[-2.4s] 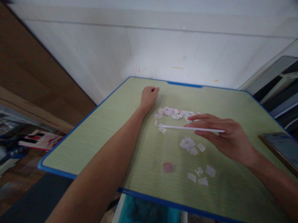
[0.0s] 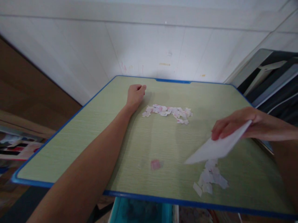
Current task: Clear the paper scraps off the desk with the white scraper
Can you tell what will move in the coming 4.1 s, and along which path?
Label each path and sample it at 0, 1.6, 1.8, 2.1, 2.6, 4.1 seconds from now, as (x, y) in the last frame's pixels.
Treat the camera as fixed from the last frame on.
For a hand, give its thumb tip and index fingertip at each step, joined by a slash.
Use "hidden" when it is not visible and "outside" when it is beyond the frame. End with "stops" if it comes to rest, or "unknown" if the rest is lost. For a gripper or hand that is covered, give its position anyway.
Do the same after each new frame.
white plastic scraper: (218, 145) hidden (207, 151) (181, 136) (163, 163) (194, 110)
pink translucent scrap: (156, 164) (156, 164) (156, 164) (156, 164) (150, 187) hidden

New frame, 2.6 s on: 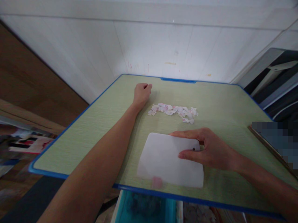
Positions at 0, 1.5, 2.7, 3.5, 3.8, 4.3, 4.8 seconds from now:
white plastic scraper: (170, 160) (201, 110) (177, 97) (221, 103) (226, 105) (224, 101) (215, 103)
large pile of paper scraps: (173, 111) (173, 111) (173, 111) (172, 119) (175, 123) stops
right hand: (177, 156)/(164, 139) (207, 109)/(208, 95) (180, 103)/(177, 102) (222, 105)/(222, 110) (229, 107)/(225, 110) (223, 103)/(222, 104) (217, 106)/(216, 108)

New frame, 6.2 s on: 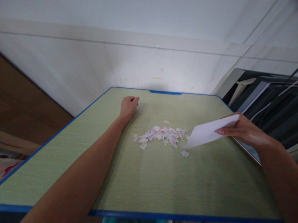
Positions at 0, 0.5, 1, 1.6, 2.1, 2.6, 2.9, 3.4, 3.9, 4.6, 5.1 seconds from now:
white plastic scraper: (211, 131) (209, 137) (210, 136) (210, 135) (211, 133) (212, 134) (215, 133) (217, 140) (215, 140) (212, 134) (212, 134)
small bunch of white paper scraps: (185, 154) (185, 159) (186, 159) (186, 154) (186, 153) (187, 159) (188, 157) (187, 159) (189, 160) (185, 154) (184, 151)
right hand: (216, 136)/(214, 131) (213, 140)/(213, 134) (215, 139)/(215, 135) (214, 139)/(214, 133) (213, 137)/(215, 134) (215, 139)/(215, 134) (217, 136)/(219, 133) (220, 144)/(221, 137) (219, 144)/(218, 138) (213, 139)/(217, 137) (213, 137)/(225, 140)

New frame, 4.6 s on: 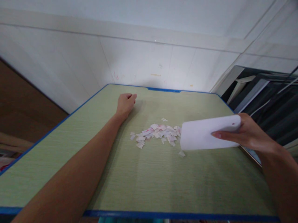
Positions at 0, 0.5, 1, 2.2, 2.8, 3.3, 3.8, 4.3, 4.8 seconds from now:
white plastic scraper: (210, 133) (210, 133) (215, 137) (217, 127) (216, 126) (218, 125) (219, 129) (221, 136) (218, 137)
small bunch of white paper scraps: (182, 154) (181, 150) hidden (190, 159) (190, 159) (190, 159) (190, 159) (190, 162) (197, 171)
right hand: (211, 138)/(215, 137) (210, 136)/(223, 140) (217, 142)/(224, 140) (218, 130)/(220, 124) (216, 128)/(218, 124) (217, 126)/(220, 123) (219, 130)/(220, 126) (222, 139)/(226, 137) (219, 138)/(221, 134)

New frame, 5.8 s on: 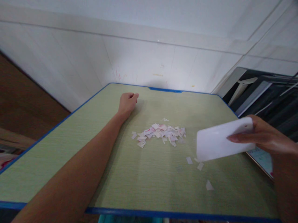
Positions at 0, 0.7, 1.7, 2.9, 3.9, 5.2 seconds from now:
white plastic scraper: (224, 139) (221, 129) (219, 127) (204, 141) (215, 128) (207, 133)
right hand: (225, 141)/(228, 138) (221, 129)/(222, 125) (219, 126)/(219, 121) (209, 143)/(207, 135) (212, 128)/(214, 122) (208, 135)/(206, 130)

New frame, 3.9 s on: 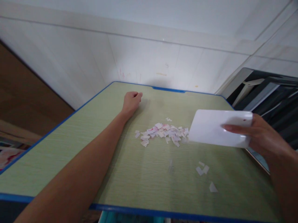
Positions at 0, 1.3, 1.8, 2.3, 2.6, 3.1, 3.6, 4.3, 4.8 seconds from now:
white plastic scraper: (221, 128) (212, 133) (201, 139) (187, 149) (179, 156) (157, 186) (196, 150) (200, 162) (212, 190)
small bunch of white paper scraps: (205, 173) (205, 173) (205, 173) (205, 173) (205, 173) (205, 173) (205, 173) (208, 190) outside
clear translucent scraps: (171, 166) (171, 166) (171, 166) (168, 167) (158, 175) (135, 214) hidden hidden hidden
right hand: (218, 128)/(220, 123) (213, 136)/(211, 130) (202, 141)/(204, 141) (190, 156)/(198, 154) (182, 165)/(195, 167) (164, 208)/(174, 188) (202, 156)/(206, 155) (209, 167)/(215, 164) (226, 208)/(240, 201)

